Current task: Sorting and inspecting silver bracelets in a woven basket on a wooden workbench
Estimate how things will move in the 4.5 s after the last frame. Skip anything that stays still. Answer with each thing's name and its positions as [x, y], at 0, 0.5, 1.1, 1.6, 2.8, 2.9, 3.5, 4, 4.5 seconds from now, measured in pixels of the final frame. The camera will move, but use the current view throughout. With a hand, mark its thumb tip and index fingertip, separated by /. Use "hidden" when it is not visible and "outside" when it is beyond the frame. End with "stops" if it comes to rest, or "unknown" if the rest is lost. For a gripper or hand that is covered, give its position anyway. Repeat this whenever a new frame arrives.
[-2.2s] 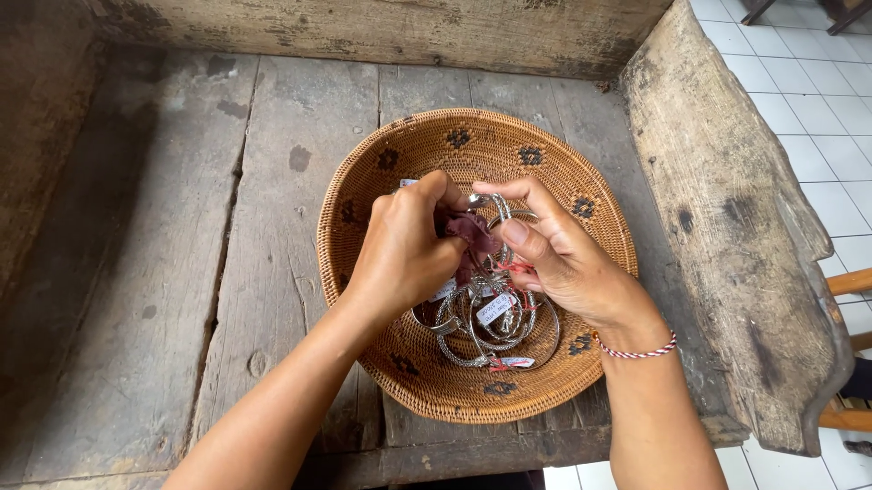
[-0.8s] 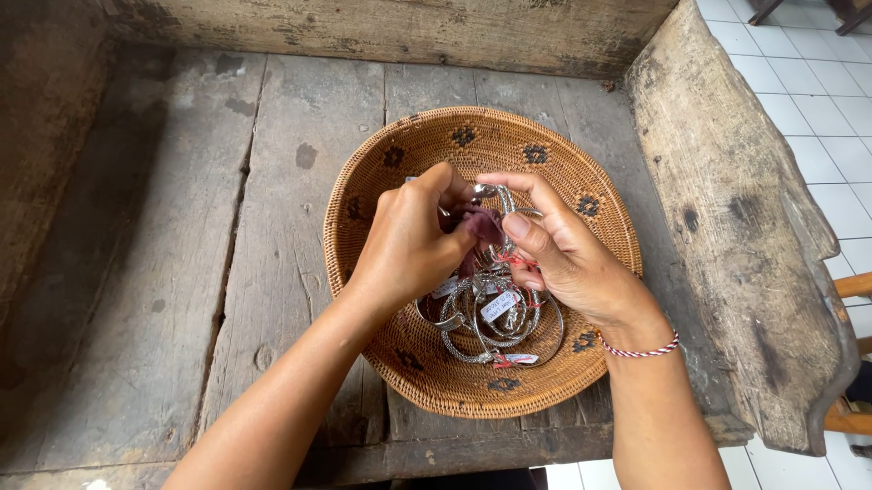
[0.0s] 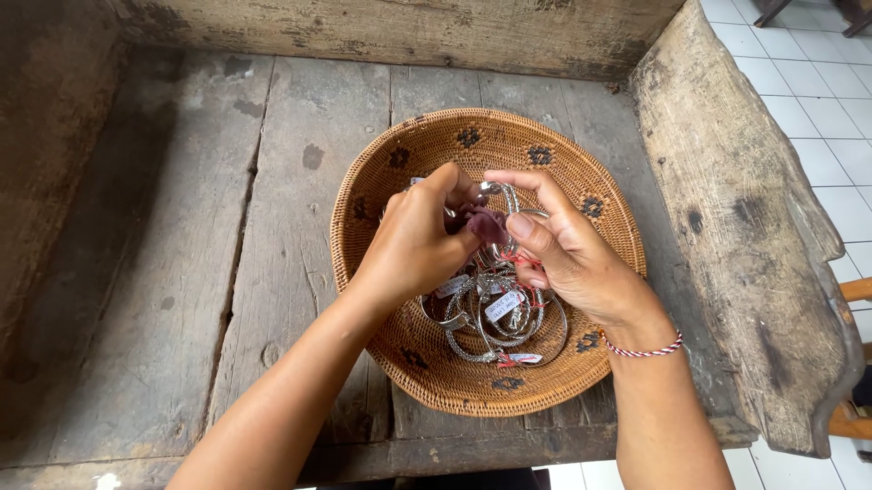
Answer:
maroon polishing cloth: [482, 226] [480, 222] [481, 222] [484, 223] [486, 231] [487, 229] [487, 230] [488, 231] [490, 244]
left hand: [484, 226]/[474, 210] [473, 221]/[471, 212] [485, 229]/[469, 216] [496, 229]/[471, 223] [475, 230]/[468, 229] [466, 232]/[457, 229] [470, 235]/[471, 230] [468, 234]/[473, 235] [491, 241]/[476, 242]
right hand: [511, 222]/[483, 180] [512, 221]/[485, 182] [510, 224]/[483, 184] [513, 219]/[484, 184] [515, 218]/[492, 204] [516, 218]/[492, 199] [524, 215]/[502, 202] [523, 213]/[509, 209] [531, 215]/[514, 211]

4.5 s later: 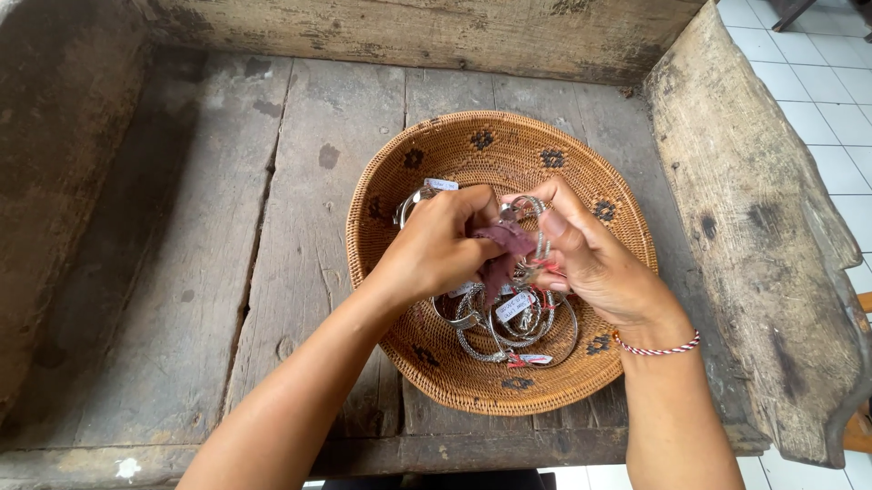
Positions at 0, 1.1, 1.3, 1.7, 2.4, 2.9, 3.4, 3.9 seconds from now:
maroon polishing cloth: [503, 245] [502, 241] [501, 223] [505, 234] [495, 231] [492, 222] [501, 225] [490, 228]
left hand: [504, 242]/[490, 243] [507, 240]/[487, 241] [491, 235]/[483, 235] [493, 238]/[483, 241] [478, 235]/[493, 222] [509, 224]/[493, 217] [488, 228]/[487, 209] [503, 222]/[485, 213]
right hand: [545, 217]/[528, 213] [544, 224]/[508, 207] [544, 217]/[518, 207] [543, 219]/[519, 216] [526, 228]/[503, 199] [529, 218]/[512, 176] [537, 220]/[510, 195] [515, 248]/[503, 186]

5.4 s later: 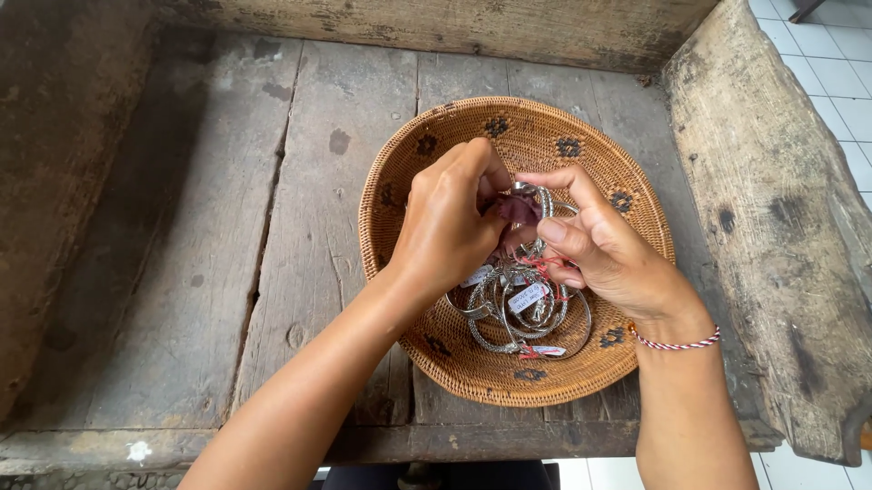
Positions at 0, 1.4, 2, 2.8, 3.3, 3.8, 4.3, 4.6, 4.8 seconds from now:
maroon polishing cloth: [511, 212] [505, 216] [504, 221] [510, 212] [502, 201] [533, 202] [538, 214] [529, 205] [537, 196]
double-band silver bracelet: [537, 215] [527, 218] [532, 216] [532, 218] [536, 207] [556, 179] [549, 187] [562, 181] [566, 176]
left hand: [502, 216]/[496, 194] [495, 213]/[494, 196] [501, 219]/[496, 204] [497, 216]/[495, 196] [494, 203]/[508, 185] [547, 210]/[543, 219] [558, 252]/[549, 246] [561, 241]/[533, 231] [560, 230]/[553, 227]
right hand: [542, 224]/[520, 189] [525, 255]/[519, 186] [529, 251]/[525, 180] [544, 210]/[523, 205] [545, 207]/[524, 175] [559, 201]/[554, 145] [549, 211]/[549, 151] [560, 199]/[565, 145] [560, 204]/[569, 140]

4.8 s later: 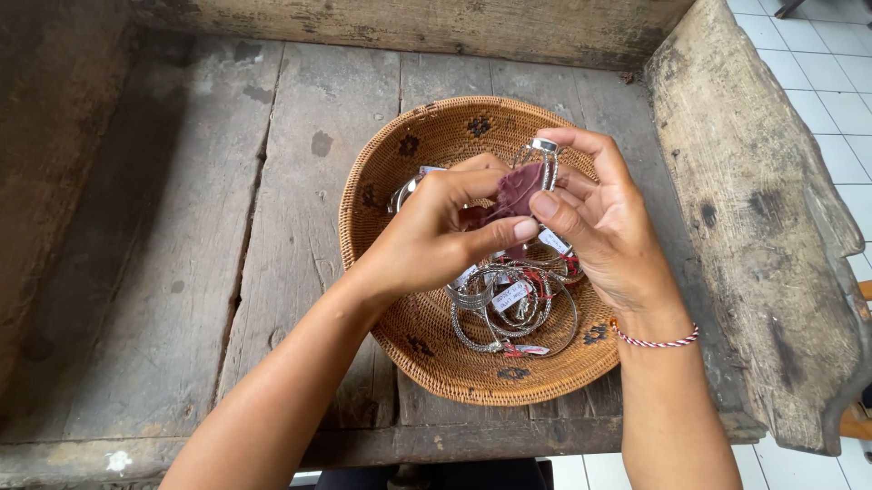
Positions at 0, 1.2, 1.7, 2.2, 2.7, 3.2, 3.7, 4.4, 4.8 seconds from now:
maroon polishing cloth: [515, 195] [519, 203] [493, 179] [495, 180] [499, 193] [505, 195] [506, 207] [490, 205] [483, 199]
double-band silver bracelet: [544, 174] [545, 174] [524, 189] [522, 218] [534, 193] [532, 196] [532, 208] [520, 198] [519, 199]
left hand: [538, 228]/[531, 226] [537, 231]/[529, 248] [522, 191]/[509, 209] [530, 191]/[497, 212] [534, 217]/[503, 226] [531, 230]/[523, 230] [536, 233]/[511, 247] [520, 224]/[497, 235] [518, 217]/[490, 228]
right hand: [537, 203]/[546, 139] [539, 199]/[550, 146] [526, 198]/[527, 173] [524, 195]/[530, 213] [563, 177]/[529, 150] [526, 209]/[520, 166] [531, 199]/[521, 163] [525, 208]/[507, 162] [528, 211]/[513, 168]

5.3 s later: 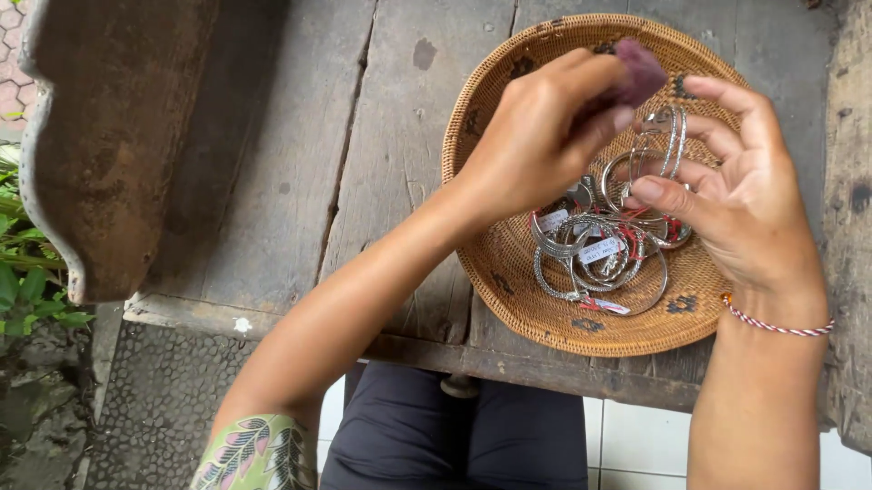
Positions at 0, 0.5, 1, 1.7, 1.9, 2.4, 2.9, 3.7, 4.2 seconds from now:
maroon polishing cloth: [632, 73] [632, 115] [654, 181] [623, 206] [619, 205] [609, 202] [608, 173] [609, 189] [620, 196]
double-band silver bracelet: [664, 147] [650, 185] [673, 180] [633, 218] [641, 224] [628, 210] [628, 189] [613, 207] [606, 204]
left hand: [627, 118]/[625, 106] [600, 130]/[629, 122] [596, 191]/[652, 173] [623, 184]/[608, 175] [635, 174]/[632, 192] [601, 200]/[592, 176] [581, 165]/[603, 143] [586, 188]/[602, 162] [585, 189]/[595, 167]
right hand: [644, 187]/[695, 87] [703, 166]/[621, 146] [724, 144]/[661, 144] [637, 240]/[621, 147] [628, 259]/[610, 157] [605, 279]/[667, 117] [605, 244]/[658, 117] [584, 265]/[634, 127] [584, 259]/[635, 123]

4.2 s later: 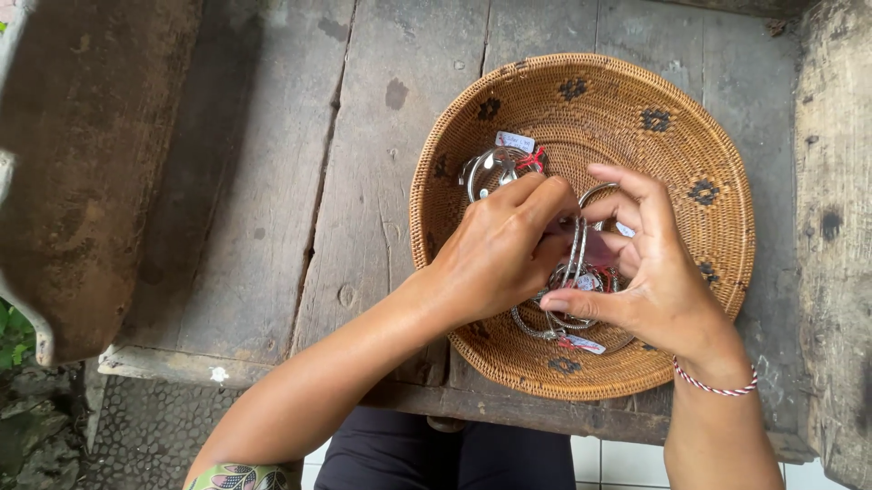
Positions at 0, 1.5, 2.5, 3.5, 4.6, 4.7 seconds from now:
maroon polishing cloth: [586, 246] [590, 249] [595, 246] [599, 257] [610, 223] [620, 223]
double-band silver bracelet: [574, 253] [580, 258] [573, 260] [570, 266] [586, 252] [591, 258]
left hand: [552, 238]/[560, 219] [550, 241]/[553, 225] [551, 237]/[551, 228] [554, 249]/[546, 231] [567, 232]/[549, 230] [582, 229]/[553, 233]
right hand: [554, 309]/[598, 172] [562, 307]/[595, 171] [557, 321]/[584, 175] [557, 329]/[581, 181] [586, 296]/[585, 210] [597, 286]/[589, 208]

